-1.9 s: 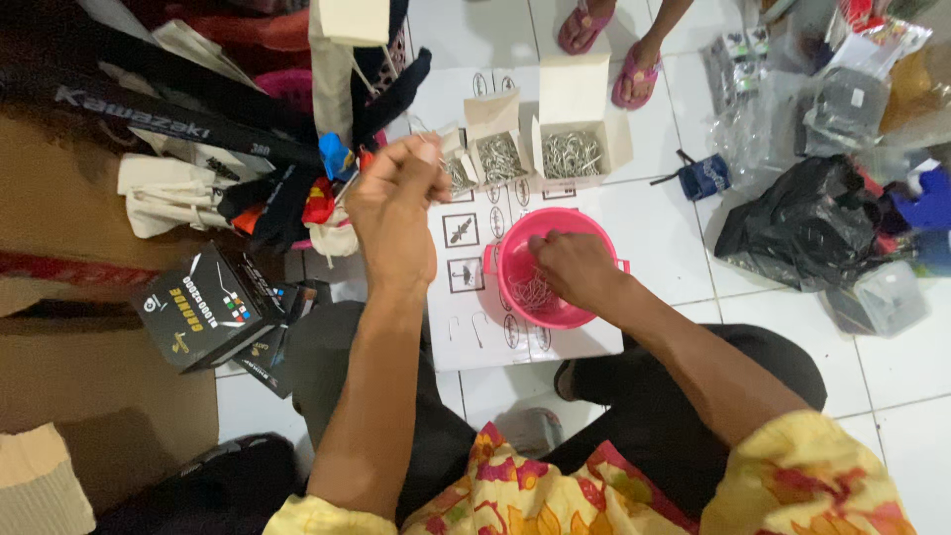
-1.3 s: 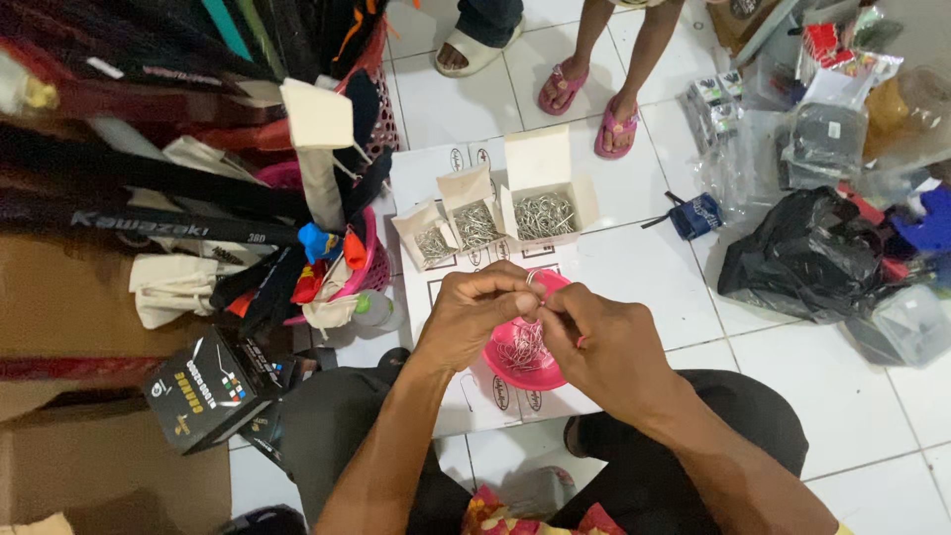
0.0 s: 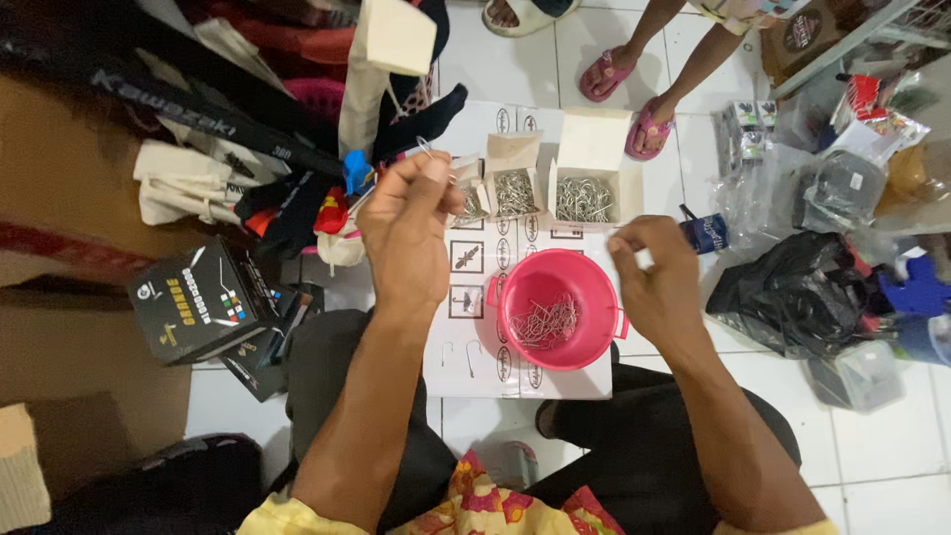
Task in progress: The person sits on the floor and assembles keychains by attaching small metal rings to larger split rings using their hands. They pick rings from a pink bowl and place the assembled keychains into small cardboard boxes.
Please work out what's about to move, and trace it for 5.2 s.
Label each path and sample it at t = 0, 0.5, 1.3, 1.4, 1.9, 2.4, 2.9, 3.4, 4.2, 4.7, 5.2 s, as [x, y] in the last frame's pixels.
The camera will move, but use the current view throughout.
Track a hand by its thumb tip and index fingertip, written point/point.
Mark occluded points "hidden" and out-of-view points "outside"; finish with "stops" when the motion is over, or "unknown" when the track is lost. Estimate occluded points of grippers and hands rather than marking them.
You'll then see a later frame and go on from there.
large silver fishing hook: [429, 152] [376, 141] [443, 162] [451, 163] [487, 186] [552, 246] [574, 279] [571, 279] [558, 271] [563, 260] [568, 255]
silver fishing hook: hidden hidden hidden hidden [549, 315] [569, 315] [598, 280] [607, 275] [615, 270] [586, 264] [583, 262]
left hand: [439, 168]/[443, 161] [388, 158]/[394, 147] [451, 175]/[451, 167] [460, 177]/[458, 169] [492, 195]/[491, 190] [549, 251]/[552, 247] [572, 284]/[578, 284] [567, 284]/[569, 282] [550, 278]/[561, 273] [562, 261]/[563, 262] [567, 259]/[566, 257]
right hand: [616, 240]/[617, 242] [525, 193]/[528, 188] [528, 325]/[531, 317] [532, 326]/[537, 325] [550, 313]/[543, 319] [573, 311]/[567, 316] [598, 283]/[592, 283] [605, 277]/[601, 273] [614, 274]/[612, 263] [590, 271]/[585, 257] [588, 266]/[593, 265]

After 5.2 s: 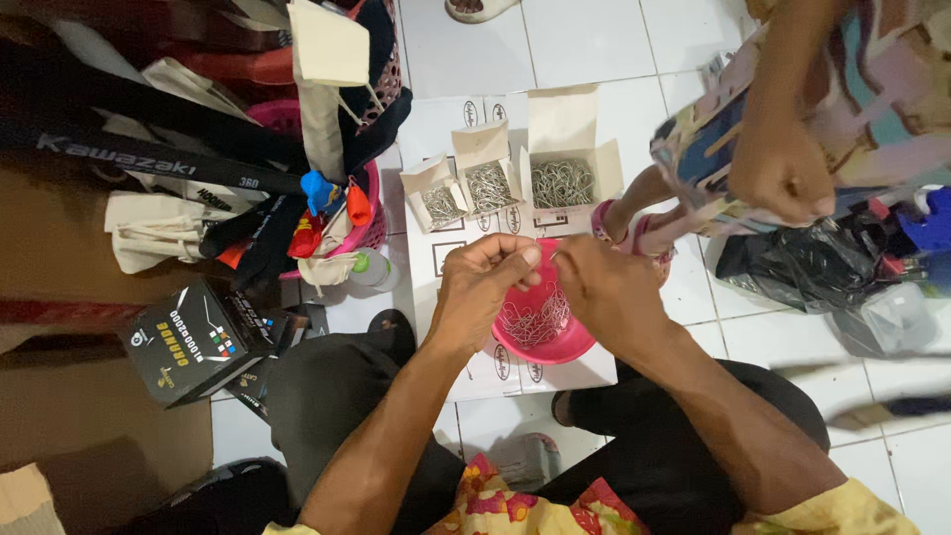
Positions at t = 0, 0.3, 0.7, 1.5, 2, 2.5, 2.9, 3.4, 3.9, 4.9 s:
large silver fishing hook: [536, 250] [546, 254] [542, 252] [534, 239] [535, 238] [534, 239] [397, 178] [301, 167] [304, 164] [367, 172]
silver fishing hook: [553, 254] [553, 261] [551, 261] [545, 253] [546, 258] [545, 255] [561, 228] hidden hidden hidden
left hand: [535, 254]/[535, 252] [547, 267]/[544, 260] [539, 267]/[543, 264] [534, 251]/[536, 239] [537, 253]/[539, 246] [537, 250]/[539, 241] [390, 184]/[390, 185] [313, 182]/[318, 174] [316, 181]/[323, 175] [377, 183]/[375, 177]
right hand: [558, 258]/[564, 256] [564, 273]/[569, 275] [558, 266]/[558, 266] [553, 264]/[554, 266] [552, 266]/[545, 266] [548, 264]/[542, 259] [570, 241]/[562, 239] [503, 187]/[507, 186] [497, 205]/[496, 202] [537, 274]/[531, 265]

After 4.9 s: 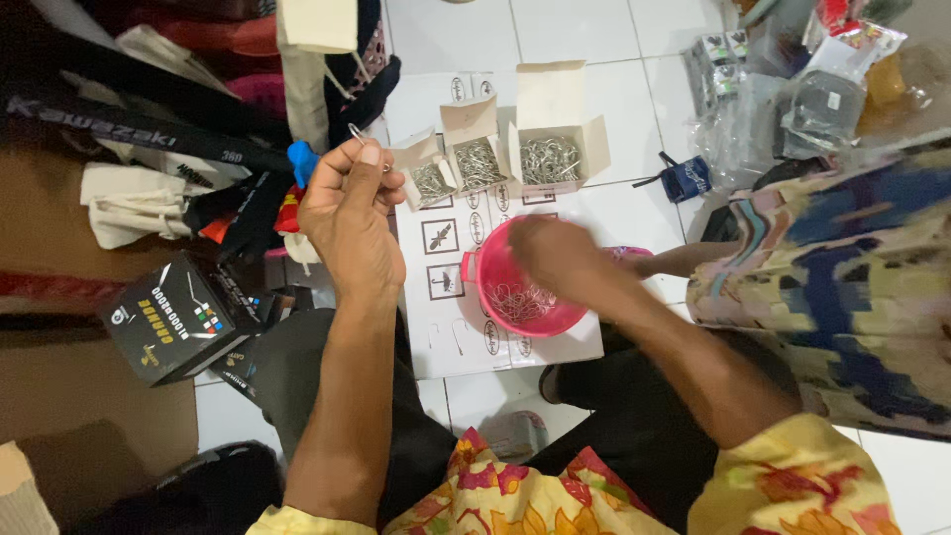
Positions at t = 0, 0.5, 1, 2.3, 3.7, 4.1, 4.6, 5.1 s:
large silver fishing hook: [361, 138] [395, 170] [407, 198] [464, 171] [442, 186] [543, 240] [547, 234] [531, 220]
silver fishing hook: hidden hidden hidden hidden [538, 279] [552, 240] [556, 220] [563, 214]
left hand: [372, 150]/[369, 145] [398, 182]/[398, 176] [413, 198]/[418, 196] [460, 179]/[466, 171] [444, 182]/[440, 179] [542, 247]/[542, 242] [544, 248]/[545, 244] [532, 235]/[535, 231]
right hand: [529, 248]/[523, 240] [586, 165]/[588, 147] [585, 169]/[579, 157] [499, 298]/[498, 285] [547, 269]/[535, 276] [558, 244]/[553, 233] [560, 228]/[559, 225] [570, 221]/[566, 207]

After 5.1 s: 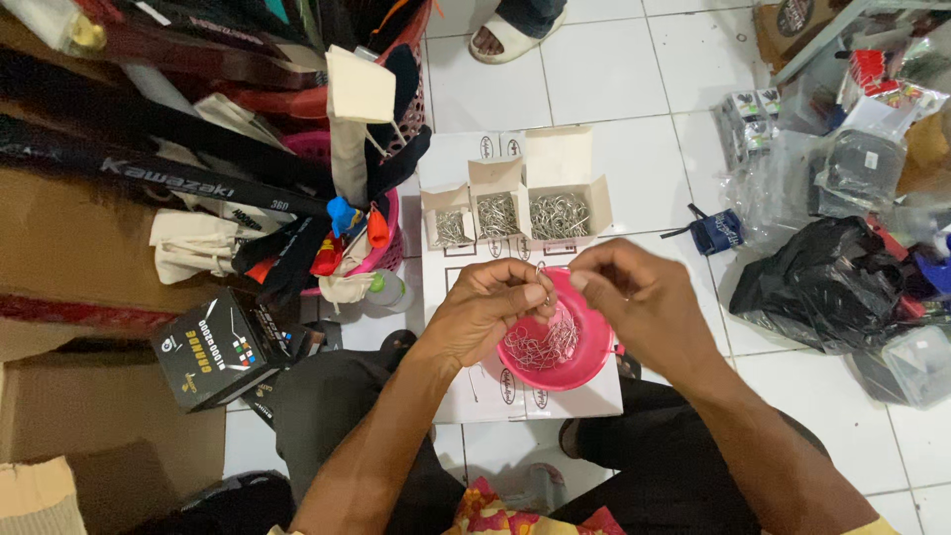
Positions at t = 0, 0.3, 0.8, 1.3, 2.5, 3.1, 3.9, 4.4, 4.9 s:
large silver fishing hook: [541, 276] [537, 270] [539, 273] [316, 193] [316, 192] [362, 194] [553, 293] [535, 263] [538, 265]
silver fishing hook: [571, 273] [544, 290] [546, 290] [509, 260] hidden hidden hidden hidden hidden
silver fishing hook: hidden hidden hidden hidden hidden hidden [571, 302] [573, 262] [556, 263]
left hand: [541, 292]/[545, 287] [537, 285]/[541, 280] [537, 287]/[541, 284] [327, 204]/[332, 195] [322, 203]/[328, 198] [368, 205]/[372, 200] [552, 301]/[555, 298] [532, 271]/[537, 265] [540, 271]/[543, 265]
right hand: [577, 281]/[573, 267] [547, 299]/[548, 287] [547, 293]/[549, 301] [506, 270]/[517, 268] [562, 345]/[546, 329] [529, 328]/[521, 327] [576, 295]/[569, 288] [578, 264]/[570, 256] [568, 270]/[560, 265]

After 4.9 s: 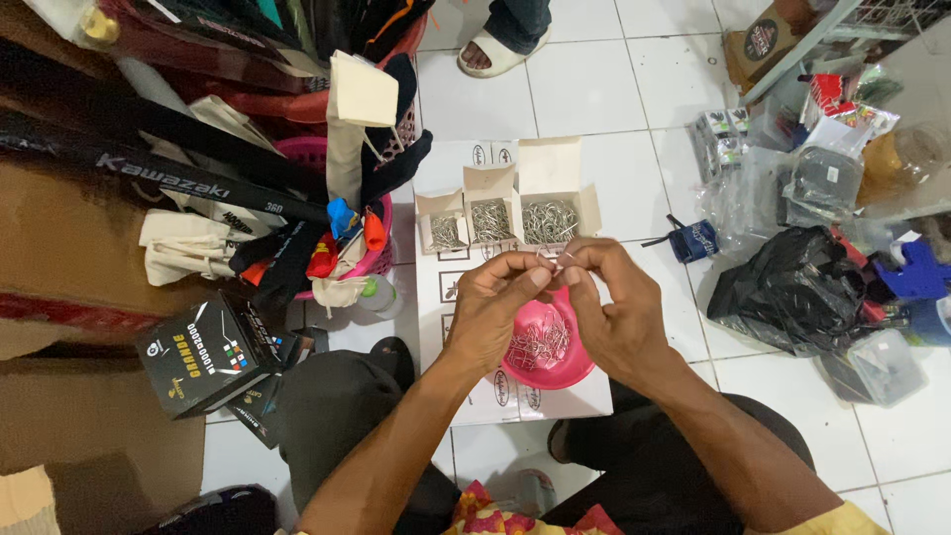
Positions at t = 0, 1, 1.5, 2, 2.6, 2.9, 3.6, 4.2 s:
large silver fishing hook: [544, 263] [534, 257] [542, 266] [313, 186] [249, 193] [243, 191] [320, 189] [399, 200]
silver fishing hook: [563, 260] [549, 276] [555, 278] [536, 277] hidden hidden hidden hidden
left hand: [546, 269]/[548, 264] [535, 268]/[538, 264] [543, 276]/[549, 271] [326, 199]/[329, 191] [256, 204]/[267, 192] [252, 204]/[263, 192] [332, 199]/[334, 190] [406, 211]/[407, 204]
right hand: [576, 266]/[567, 262] [562, 285]/[563, 284] [563, 286]/[564, 290] [538, 279]/[538, 281] [448, 222]/[455, 222] [447, 223]/[450, 219] [539, 373]/[531, 337] [550, 345]/[551, 343]

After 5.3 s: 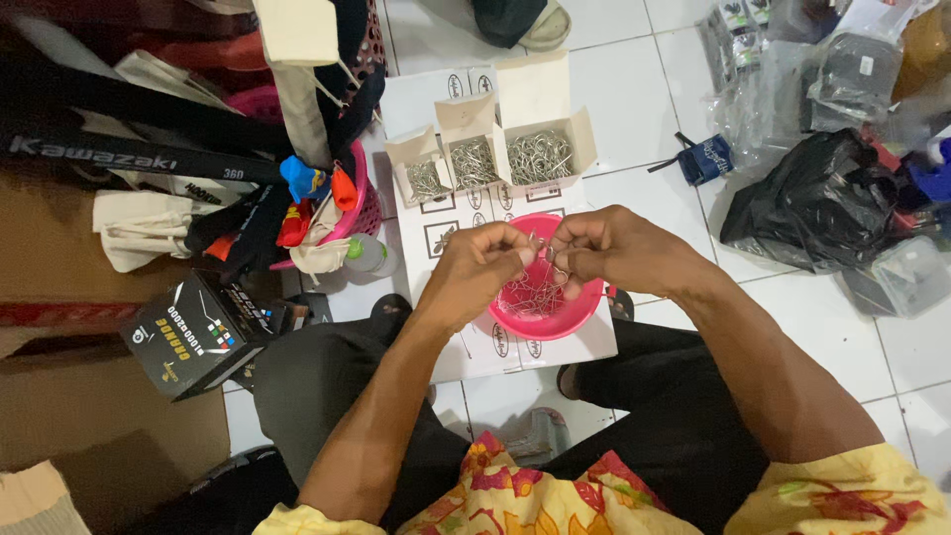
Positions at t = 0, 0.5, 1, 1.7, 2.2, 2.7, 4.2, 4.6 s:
large silver fishing hook: [532, 245] [535, 244] [524, 231] [527, 220] [511, 210] [512, 205] [185, 165] [148, 169]
silver fishing hook: [551, 256] [555, 255] [542, 242] [535, 229] [531, 233] [525, 223] hidden hidden
left hand: [531, 256]/[534, 251] [532, 253]/[538, 251] [526, 235]/[530, 234] [526, 230]/[528, 229] [513, 221]/[514, 220] [514, 219]/[519, 213] [197, 180]/[208, 165] [161, 186]/[174, 171]
right hand: [563, 263]/[551, 268] [562, 263]/[553, 258] [551, 251]/[538, 243] [546, 235]/[537, 234] [543, 237]/[538, 233] [532, 225]/[527, 226] [431, 189]/[434, 191] [425, 173]/[429, 168]

